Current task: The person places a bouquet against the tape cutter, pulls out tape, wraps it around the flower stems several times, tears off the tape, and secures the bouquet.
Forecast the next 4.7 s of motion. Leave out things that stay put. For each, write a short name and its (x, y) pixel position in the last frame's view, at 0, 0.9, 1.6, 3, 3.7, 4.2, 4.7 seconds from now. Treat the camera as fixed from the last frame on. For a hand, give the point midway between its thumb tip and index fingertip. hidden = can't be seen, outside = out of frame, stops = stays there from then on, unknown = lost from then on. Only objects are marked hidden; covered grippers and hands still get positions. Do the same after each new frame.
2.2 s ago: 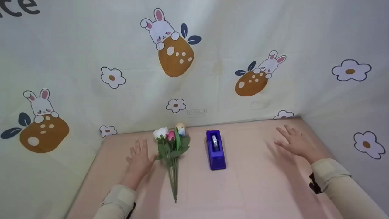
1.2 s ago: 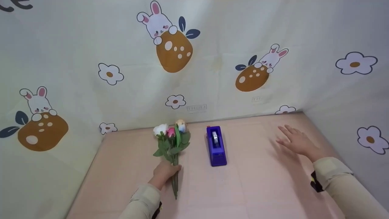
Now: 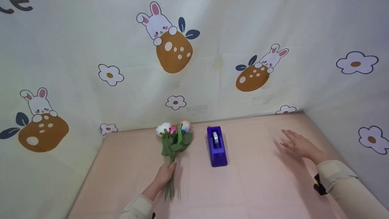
bouquet of artificial flowers: (174, 147) (241, 147) (253, 169) (258, 176) (257, 177) (257, 178) (249, 174)
left hand: (172, 169) (216, 165) (229, 176) (227, 178) (223, 182) (221, 179) (205, 150)

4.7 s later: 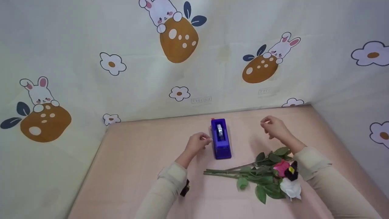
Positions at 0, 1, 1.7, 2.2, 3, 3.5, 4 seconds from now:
strip of clear tape: hidden (222, 144) (222, 144) (224, 154) (227, 167) stops
left hand: (209, 142) (216, 149) (214, 150) (215, 150) (218, 170) (219, 176) (219, 175)
right hand: (259, 126) (226, 146) (224, 144) (230, 169) (230, 181) stops

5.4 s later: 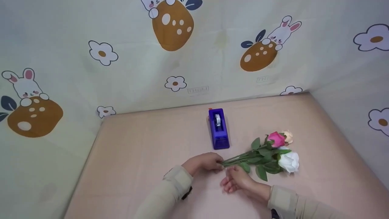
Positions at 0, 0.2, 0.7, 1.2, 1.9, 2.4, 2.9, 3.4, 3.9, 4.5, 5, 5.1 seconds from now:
bouquet of artificial flowers: (263, 156) (262, 156) (264, 156) (264, 156) (264, 138) (261, 136) (259, 133) (258, 133) (258, 133) (262, 139) (261, 138) (259, 135)
strip of clear tape: (225, 159) (225, 161) hidden hidden (227, 155) stops
left hand: (219, 171) (220, 172) (221, 170) (222, 170) (226, 167) (222, 168) (228, 161) (224, 157) (223, 154) (221, 153) (220, 162) (220, 162)

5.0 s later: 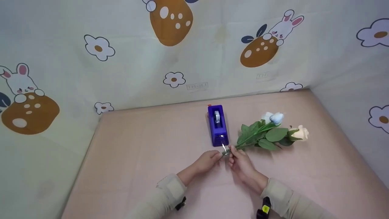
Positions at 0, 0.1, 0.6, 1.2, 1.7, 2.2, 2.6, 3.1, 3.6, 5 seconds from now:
bouquet of artificial flowers: (261, 136) (260, 133) (258, 133) (261, 140) (262, 134) (258, 125) (254, 126) (256, 124) (255, 128) (256, 130)
strip of clear tape: (224, 148) (225, 150) (223, 148) (225, 146) (223, 145) stops
left hand: (219, 159) (219, 159) (215, 158) (219, 154) (216, 153) (217, 150) (215, 149) (216, 148) (213, 147) (216, 149)
right hand: (227, 148) (227, 147) (224, 147) (226, 145) (224, 144) (224, 139) (226, 139) (224, 140) (222, 139) (223, 145)

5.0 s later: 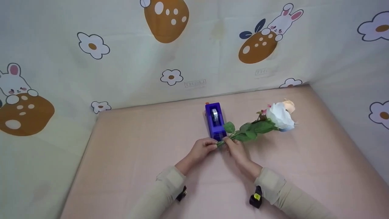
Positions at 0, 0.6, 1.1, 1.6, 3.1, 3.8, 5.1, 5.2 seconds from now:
bouquet of artificial flowers: (255, 128) (257, 130) (255, 124) (249, 114) (255, 123) (252, 120) (261, 118) (261, 117)
left hand: (215, 147) (214, 146) (212, 147) (215, 148) (214, 135) (214, 134) (223, 136) (226, 136)

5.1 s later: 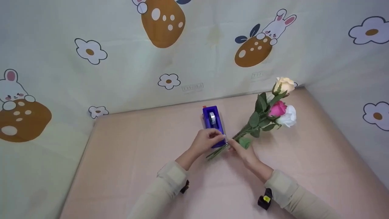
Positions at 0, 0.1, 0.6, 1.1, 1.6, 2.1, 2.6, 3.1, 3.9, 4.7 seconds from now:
bouquet of artificial flowers: (258, 120) (258, 120) (258, 116) (265, 111) (261, 109) (245, 112) (223, 99) (227, 104) (227, 102) (218, 100)
left hand: (220, 139) (223, 139) (221, 139) (221, 134) (227, 139) (226, 152) (225, 143) (225, 145) (227, 145) (221, 139)
right hand: (226, 145) (226, 144) (225, 142) (228, 133) (226, 133) (222, 143) (223, 136) (222, 137) (224, 137) (220, 133)

